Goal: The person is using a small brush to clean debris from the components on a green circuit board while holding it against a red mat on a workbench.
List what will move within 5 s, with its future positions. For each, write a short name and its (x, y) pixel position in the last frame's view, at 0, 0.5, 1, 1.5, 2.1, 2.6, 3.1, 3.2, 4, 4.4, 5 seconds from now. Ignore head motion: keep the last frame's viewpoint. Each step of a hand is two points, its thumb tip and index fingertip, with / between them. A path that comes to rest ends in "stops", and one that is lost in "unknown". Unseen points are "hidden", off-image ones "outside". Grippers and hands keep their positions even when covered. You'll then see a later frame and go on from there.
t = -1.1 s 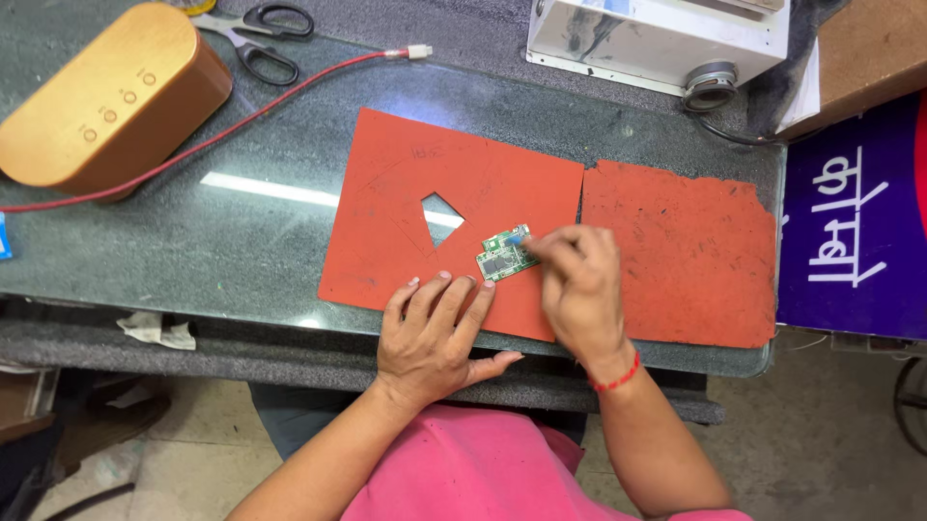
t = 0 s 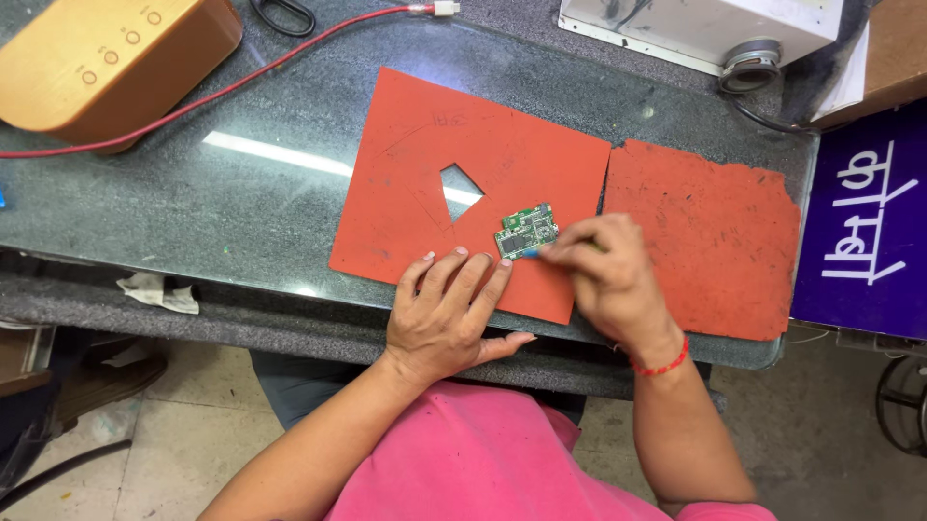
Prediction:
small brush with blue head and yellow-green handle: (545, 252) (538, 234) (530, 244) (522, 255) (529, 247) (532, 237) (530, 240) (556, 217) (523, 238) (542, 228) (533, 240)
right hand: (573, 258)/(548, 256) (557, 242)/(536, 234) (545, 253)/(529, 240) (535, 269)/(513, 254) (550, 262)/(522, 250) (545, 251)/(523, 235) (546, 255)/(524, 245) (570, 224)/(554, 211) (541, 254)/(515, 241) (554, 244)/(531, 228) (551, 255)/(530, 242)

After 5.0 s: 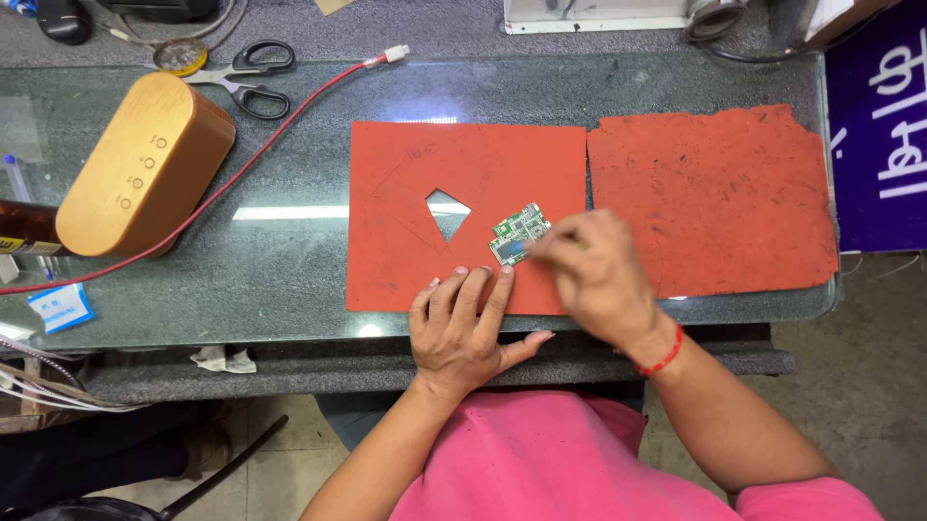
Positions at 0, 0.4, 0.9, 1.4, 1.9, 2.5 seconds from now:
small brush with blue head and yellow-green handle: (535, 247) (529, 246) (524, 245) (540, 238) (534, 240) (558, 235)
small green circuit board: (520, 234) (517, 233) (521, 228) (521, 228) (521, 228) (545, 229)
left hand: (550, 326)/(504, 268) (549, 325)/(502, 268) (540, 338)/(504, 281) (539, 430)/(514, 367) (555, 400)/(526, 344) (536, 271)/(528, 195)
right hand: (557, 258)/(530, 251) (548, 257)/(519, 248) (542, 256)/(515, 247) (551, 248)/(528, 236) (544, 251)/(523, 239) (571, 244)/(553, 237)

